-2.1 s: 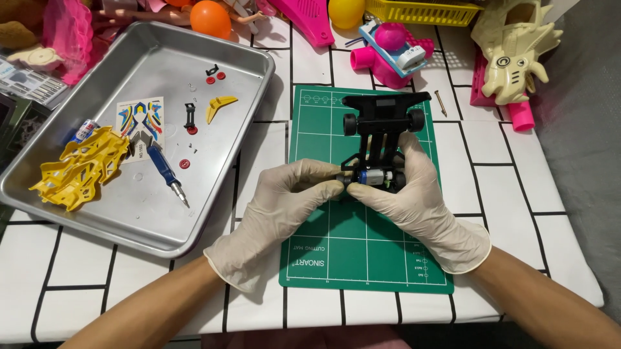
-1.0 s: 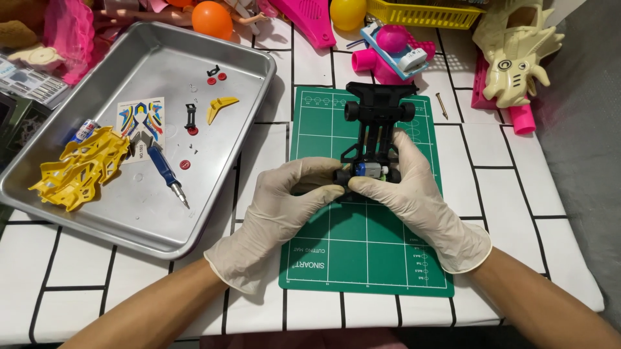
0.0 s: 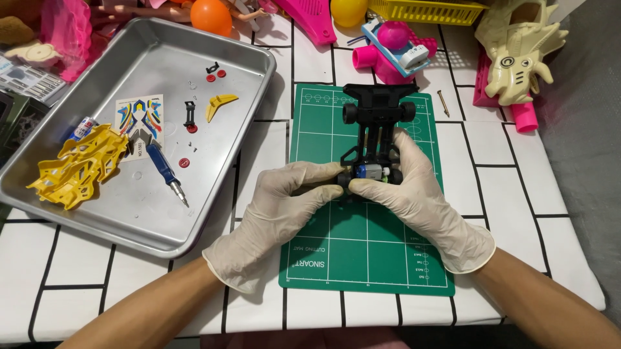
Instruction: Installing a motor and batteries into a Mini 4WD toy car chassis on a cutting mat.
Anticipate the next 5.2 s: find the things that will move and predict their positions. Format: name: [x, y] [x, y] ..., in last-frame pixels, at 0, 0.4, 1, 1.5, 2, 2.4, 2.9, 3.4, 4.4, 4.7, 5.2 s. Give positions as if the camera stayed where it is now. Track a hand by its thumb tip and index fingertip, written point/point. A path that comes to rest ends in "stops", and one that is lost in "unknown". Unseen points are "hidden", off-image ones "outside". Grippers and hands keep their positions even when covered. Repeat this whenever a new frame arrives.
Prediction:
right hand: [347, 186]/[364, 135] [347, 186]/[365, 134] [348, 182]/[368, 133] [347, 183]/[368, 133] [348, 187]/[366, 140] [348, 184]/[365, 135] [354, 173]/[362, 139] [350, 187]/[364, 135] [349, 185]/[365, 137] [351, 187]/[366, 135] [350, 190]/[363, 139]

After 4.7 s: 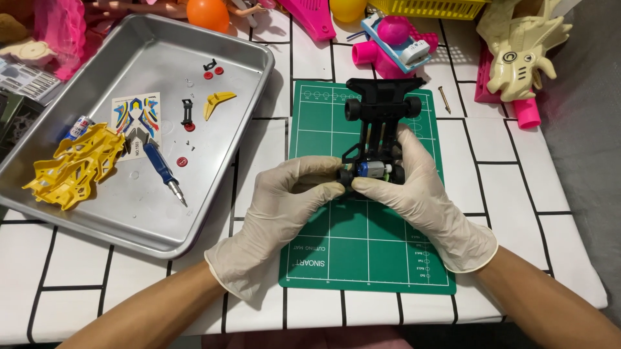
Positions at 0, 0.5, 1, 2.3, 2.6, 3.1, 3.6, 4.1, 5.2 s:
black toy car chassis with motor: [377, 134] [376, 139] [376, 140] [373, 134] [367, 135] [368, 148] [367, 150] stops
left hand: [349, 187]/[340, 160] [347, 195]/[337, 171] [350, 197]/[338, 172] [350, 192]/[342, 169] [342, 182]/[341, 162] [344, 194]/[342, 178] [336, 191]/[338, 181] [337, 192]/[336, 181] [341, 194]/[338, 179]
right hand: [352, 185]/[366, 133] [350, 189]/[364, 137] [349, 191]/[364, 139] [353, 187]/[360, 131] [379, 171]/[361, 130] [386, 189]/[365, 142] [381, 190]/[374, 180] [385, 191]/[363, 171] [377, 190]/[358, 148]

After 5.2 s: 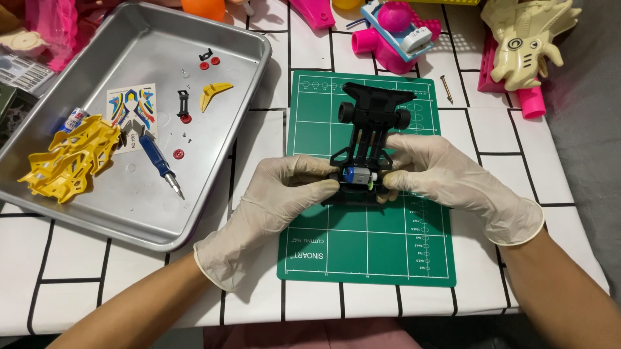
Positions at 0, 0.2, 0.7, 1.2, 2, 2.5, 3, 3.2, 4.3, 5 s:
black toy car chassis with motor: [368, 143] [366, 143] [366, 136] [368, 140] [366, 142] [347, 155] [342, 162] [344, 157] [346, 165] [346, 162]
left hand: [341, 186]/[338, 171] [338, 183]/[337, 170] [339, 172]/[336, 159] [336, 180]/[334, 169] [337, 188]/[340, 153] [349, 191]/[342, 185] [350, 197]/[337, 189] [349, 195]/[329, 189] [317, 170]/[319, 147] [75, 80]/[96, 80]
right hand: [377, 182]/[358, 139] [376, 182]/[355, 140] [380, 185]/[363, 137] [382, 191]/[373, 177] [376, 186]/[362, 165] [356, 196]/[342, 164] [351, 199]/[339, 167] [351, 192]/[341, 165] [368, 173]/[362, 151] [373, 170]/[364, 145]

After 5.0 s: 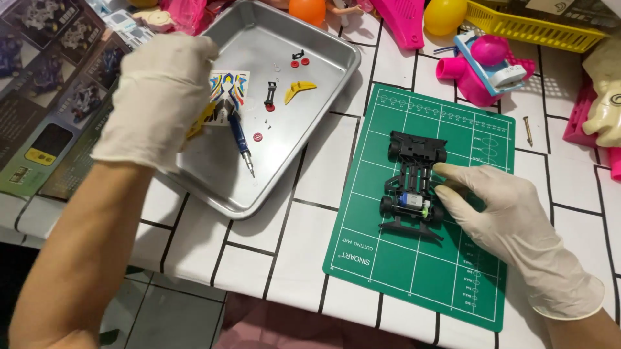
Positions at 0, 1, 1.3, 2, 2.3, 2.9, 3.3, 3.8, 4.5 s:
blue and white AA battery: hidden hidden hidden hidden hidden [434, 190] [461, 153] [481, 144] [460, 161]
blue and white AA battery: hidden hidden hidden hidden hidden [419, 196] [398, 186] hidden hidden
yellow toy car body shell: [199, 121] [192, 129] [197, 129] [191, 134] stops
left hand: [200, 57]/[213, 61] [202, 105]/[185, 100] [201, 106]/[192, 102] [196, 98]/[193, 98] [195, 65]/[194, 70] [429, 170]/[426, 170] [405, 163]/[416, 146] [391, 155]/[409, 146] [414, 199]/[410, 151]
right hand: [440, 193]/[436, 167] [448, 187]/[445, 165] [447, 189]/[442, 168] [449, 188]/[445, 167] [449, 184]/[448, 157] [422, 217]/[440, 171] [448, 180]/[460, 150] [483, 161]/[497, 137] [453, 175]/[424, 166]

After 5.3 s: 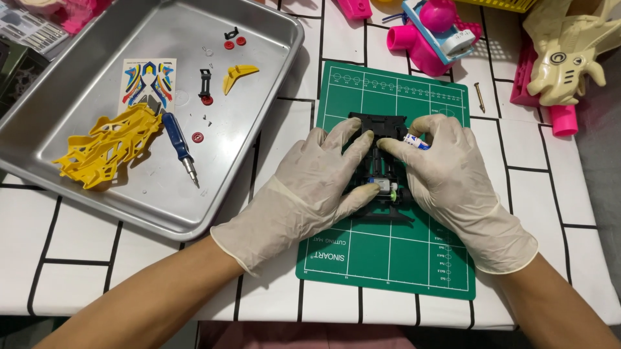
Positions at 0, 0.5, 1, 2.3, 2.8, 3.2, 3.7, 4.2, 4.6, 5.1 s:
blue and white AA battery: [418, 143] [416, 144] [420, 147] [404, 150] [403, 153] [404, 146] [385, 162] stops
left hand: [380, 187]/[368, 135] [378, 187]/[370, 137] [376, 187]/[370, 148] [378, 188]/[368, 138] [379, 188]/[369, 135] [378, 189]/[368, 135] [380, 188]/[367, 134] stops
right hand: [411, 153]/[383, 137] [406, 154]/[384, 142] [417, 156]/[385, 142] [412, 164]/[407, 150] [416, 169]/[405, 149] [402, 170]/[402, 149] [391, 166]/[381, 146] [408, 158]/[382, 153] [437, 157]/[403, 124] [423, 162]/[388, 137]

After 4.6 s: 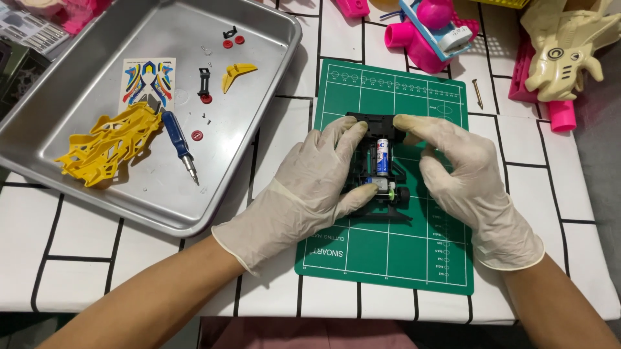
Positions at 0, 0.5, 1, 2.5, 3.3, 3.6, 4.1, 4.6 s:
black toy car chassis with motor: [377, 166] [375, 166] [376, 176] [386, 172] [366, 180] [360, 183] [363, 176] [368, 180]
blue and white AA battery: [382, 157] [381, 158] [382, 167] [394, 173] [372, 182] [366, 184] [371, 177] [375, 181]
left hand: [377, 187]/[366, 125] [376, 189]/[366, 127] [381, 202]/[348, 126] [392, 203]/[358, 94] [360, 165]/[358, 132] [360, 167]/[357, 129] [357, 162]/[354, 123] [365, 167]/[363, 127]
right hand: [433, 153]/[399, 120] [420, 159]/[385, 133] [391, 166]/[388, 136] [403, 170]/[418, 142] [383, 182]/[386, 159] [384, 180]/[379, 162] [398, 169]/[400, 147] [381, 173]/[406, 123]

